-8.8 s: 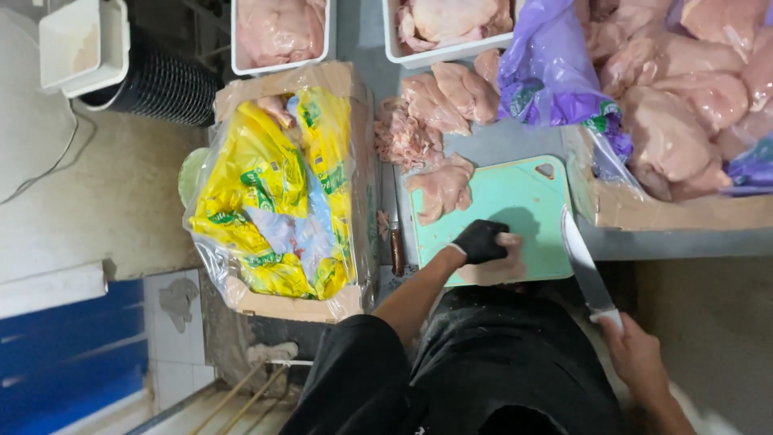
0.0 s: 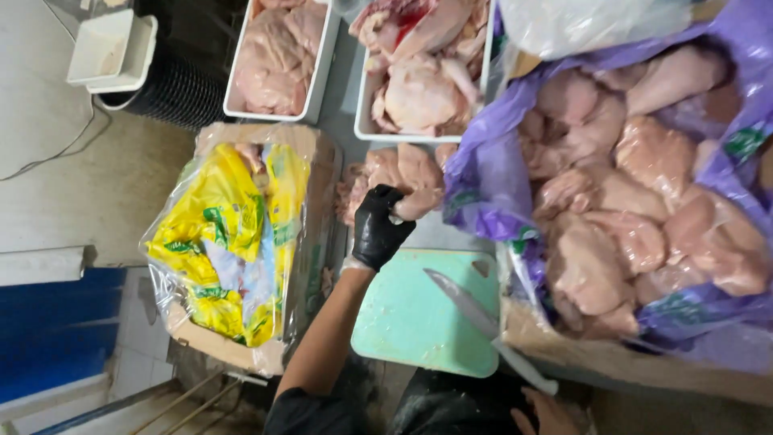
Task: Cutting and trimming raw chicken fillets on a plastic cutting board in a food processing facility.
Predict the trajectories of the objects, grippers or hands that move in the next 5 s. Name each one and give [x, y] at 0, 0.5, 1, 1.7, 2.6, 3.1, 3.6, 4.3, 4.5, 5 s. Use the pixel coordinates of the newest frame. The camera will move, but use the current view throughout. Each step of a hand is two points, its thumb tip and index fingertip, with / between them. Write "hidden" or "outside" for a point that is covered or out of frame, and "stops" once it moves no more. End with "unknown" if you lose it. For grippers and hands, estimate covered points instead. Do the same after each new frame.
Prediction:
white-handled knife: [486, 326] [487, 313] [491, 345] [448, 356] [425, 346] [395, 344] [490, 366] [475, 343] [473, 359] [474, 394]
large chicken fillet: [417, 202] [415, 285] [398, 290] [422, 281] [414, 286] [400, 288] stops
narrow chicken slice: hidden hidden hidden hidden hidden [357, 268] [453, 298] [458, 296] [459, 298] [456, 306]
left hand: [410, 217]/[411, 194] [405, 306]/[410, 286] [374, 291]/[357, 284] [409, 276]/[399, 275] [395, 280]/[395, 275] [353, 260]/[360, 261] [431, 319]/[442, 285] [468, 318]/[462, 287] [467, 318]/[462, 287] [456, 315]/[457, 286]
right hand: [515, 411]/[524, 390] [502, 373]/[508, 345] [492, 414]/[500, 399] [459, 403]/[462, 408] [438, 375]/[446, 388] [426, 379]/[431, 391] [497, 426]/[501, 425] [480, 393]/[485, 409] [479, 401]/[484, 420] outside

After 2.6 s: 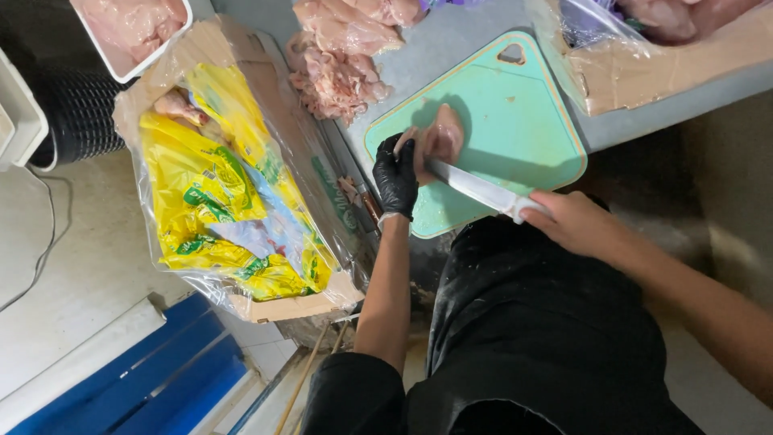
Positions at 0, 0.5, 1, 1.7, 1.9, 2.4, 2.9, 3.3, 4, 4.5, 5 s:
white-handled knife: [486, 192] [453, 209] [572, 168] [540, 157] [546, 175] [566, 209] [552, 141] [533, 129] [568, 168] [575, 163] [587, 160]
large chicken fillet: [438, 140] [426, 152] stops
narrow chicken slice: hidden [362, 153] [490, 121] [495, 114] [497, 117] [498, 126] [493, 142] [493, 142] [414, 151] hidden hidden
left hand: [411, 139]/[408, 134] [351, 146]/[361, 143] [478, 162]/[469, 114] [519, 132]/[494, 100] [518, 134]/[494, 102] [503, 138]/[488, 102] [482, 138]/[485, 136] [482, 144]/[486, 135] [399, 153]/[384, 132] [261, 50]/[255, 31] [487, 114]/[493, 96]
right hand: [518, 208]/[534, 216] [507, 218]/[518, 228] [616, 219]/[618, 217] [577, 199]/[589, 213] [579, 209]/[593, 224] [610, 239]/[618, 245] [616, 185]/[631, 172] [589, 164]/[610, 144] [611, 215]/[619, 222] [611, 215]/[622, 211] [620, 220]/[629, 217]

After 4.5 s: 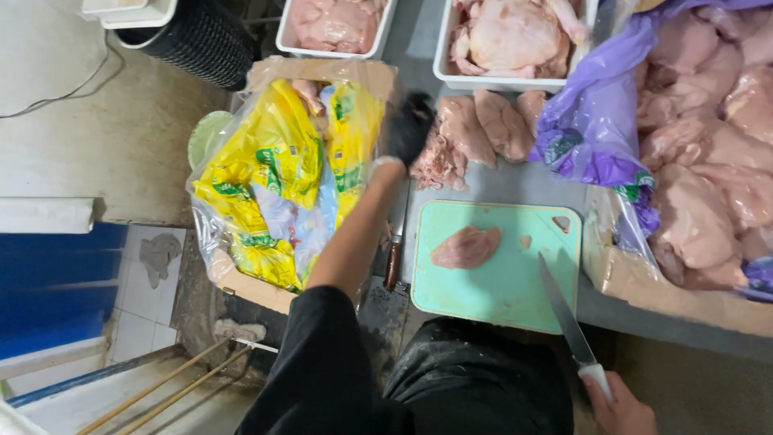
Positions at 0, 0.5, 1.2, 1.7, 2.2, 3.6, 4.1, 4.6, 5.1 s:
white-handled knife: [570, 326] [582, 328] [555, 286] [546, 301] [562, 325] [533, 333] [518, 321] [494, 343] [508, 342]
large chicken fillet: [466, 248] [466, 248] [462, 246] [498, 240] [503, 276] [524, 280] [528, 279] [526, 284] [516, 286]
left hand: [423, 115]/[428, 103] [527, 253]/[537, 245] [433, 249]/[437, 230] [501, 262]/[521, 243] [500, 277]/[502, 243] [521, 301]/[544, 280] [526, 303]/[545, 277] [525, 305]/[544, 278] [493, 251]/[494, 233]
right hand: [589, 378]/[594, 380] [597, 384]/[601, 386] [570, 344]/[576, 337] [555, 355]/[553, 362] [583, 374]/[576, 391] [539, 366]/[536, 390] [518, 347]/[519, 371] [498, 384]/[494, 398] [521, 391]/[520, 403]

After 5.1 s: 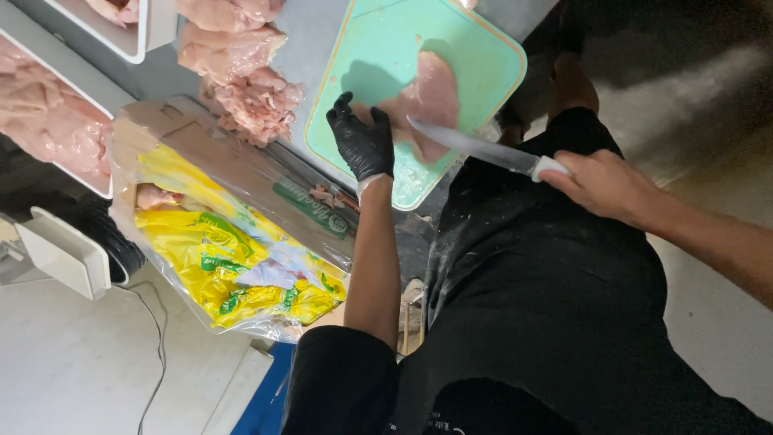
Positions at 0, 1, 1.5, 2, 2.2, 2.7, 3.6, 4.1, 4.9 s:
white-handled knife: [489, 151] [443, 166] [501, 93] [511, 69] [503, 75] [491, 99] [473, 102] [469, 119] [461, 124]
large chicken fillet: [428, 106] [430, 102] [431, 96] [418, 126] [420, 100] [435, 68] [442, 77] [433, 68] [436, 83]
small chicken slice: hidden [361, 138] [338, 123] stops
left hand: [373, 110]/[354, 95] [354, 127]/[335, 121] [425, 122]/[416, 91] [419, 111]/[414, 101] [401, 132]/[386, 128] [434, 82]/[406, 48] [444, 88]/[408, 57] [437, 91]/[402, 62] [438, 97]/[397, 73]
right hand: [544, 178]/[562, 182] [482, 180]/[506, 189] [548, 146]/[557, 159] [558, 125]/[567, 136] [551, 129]/[562, 139] [535, 152]/[552, 162] [509, 153]/[519, 164] [500, 162]/[507, 169] [483, 158]/[499, 169]

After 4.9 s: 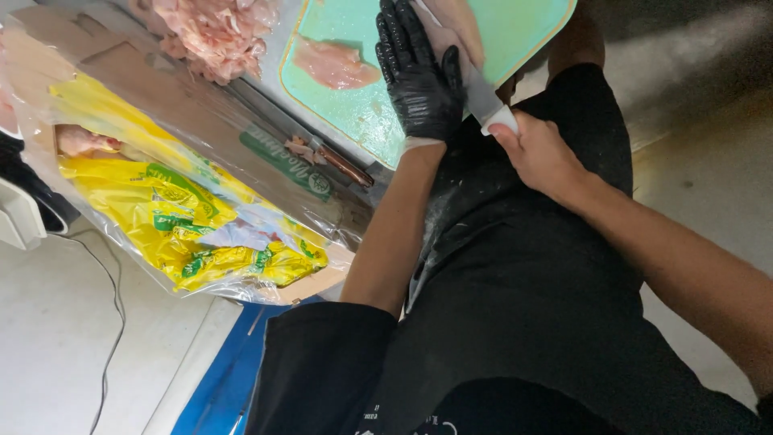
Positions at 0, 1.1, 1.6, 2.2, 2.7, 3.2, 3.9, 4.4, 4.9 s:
white-handled knife: [473, 82] [478, 130] [483, 150] [447, 110] [501, 157] [532, 98] hidden hidden [591, 20]
large chicken fillet: [454, 29] [438, 44] [431, 54] [429, 48] [429, 60] [429, 60] [441, 86] outside hidden
small chicken slice: [335, 64] [335, 64] [335, 64] [335, 64] [335, 64] [368, 68] hidden hidden hidden
thin chicken slice: hidden hidden hidden [394, 66] [289, 93] hidden hidden hidden hidden
left hand: [451, 47]/[404, 10] [458, 76]/[395, 34] [381, 49]/[389, 50] [369, 47]/[380, 45] [298, 101]/[293, 85] [373, 74]/[366, 62] [456, 64]/[423, 26] outside [353, 17]/outside
right hand: [495, 126]/[509, 139] [515, 178]/[538, 170] [533, 209]/[553, 199] [496, 177]/[518, 173] [563, 214]/[586, 206] [620, 156]/[650, 148] unknown

